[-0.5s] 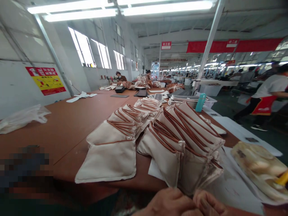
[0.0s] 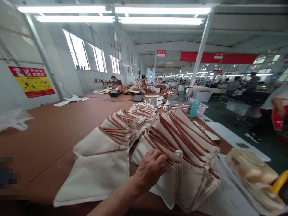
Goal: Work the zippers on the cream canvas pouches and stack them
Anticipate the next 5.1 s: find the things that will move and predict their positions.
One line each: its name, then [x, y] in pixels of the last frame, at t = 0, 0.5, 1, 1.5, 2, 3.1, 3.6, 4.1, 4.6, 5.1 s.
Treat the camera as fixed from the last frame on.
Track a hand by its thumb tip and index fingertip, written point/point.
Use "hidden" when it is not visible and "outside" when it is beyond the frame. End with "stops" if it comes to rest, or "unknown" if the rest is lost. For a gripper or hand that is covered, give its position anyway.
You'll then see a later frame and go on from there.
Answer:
cream canvas pouch with brown trim: [160, 171] [161, 178] [161, 191] outside outside outside outside outside outside outside
left hand: [169, 171]/[167, 162] [165, 175]/[163, 170] [158, 175]/[154, 182] outside outside [175, 208]/[177, 215] [173, 200]/[176, 208] [169, 210]/[176, 215] [171, 202]/[176, 205] [183, 215]/[184, 206]

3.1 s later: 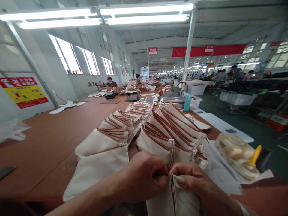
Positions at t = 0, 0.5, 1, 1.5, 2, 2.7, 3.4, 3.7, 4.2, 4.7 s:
cream canvas pouch with brown trim: [172, 198] [173, 200] [175, 204] [170, 201] [173, 201] [178, 208] [184, 212] [186, 211] [184, 208] [178, 210]
left hand: [162, 180]/[164, 184] [160, 173]/[162, 179] [159, 184]/[164, 186] [158, 175]/[162, 177] [167, 183]/[168, 177] [172, 191]/[178, 195] [186, 192]/[179, 206] [185, 191]/[181, 203] [180, 173]/[177, 194] [173, 189]/[175, 194]
right hand: [175, 182]/[172, 188] [169, 184]/[164, 183] [169, 189]/[168, 192] [175, 195]/[170, 187] [174, 181]/[179, 189] [181, 187]/[180, 190] [193, 188]/[193, 196] [187, 192]/[194, 206] [187, 193]/[197, 204] [187, 195]/[195, 208]

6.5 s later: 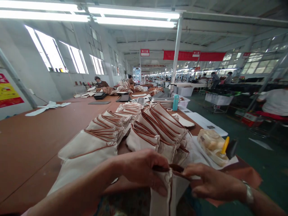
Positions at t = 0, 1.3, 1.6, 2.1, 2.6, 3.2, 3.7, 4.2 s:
cream canvas pouch with brown trim: [168, 192] [166, 183] [164, 183] [166, 183] [167, 184] [167, 185] [162, 184] [170, 187]
left hand: [169, 206]/[162, 185] [161, 170]/[161, 174] [158, 169]/[161, 172] [165, 175]/[165, 173] [174, 178]/[167, 179] [162, 173]/[166, 181] [168, 161]/[164, 179] [169, 175]/[166, 183]

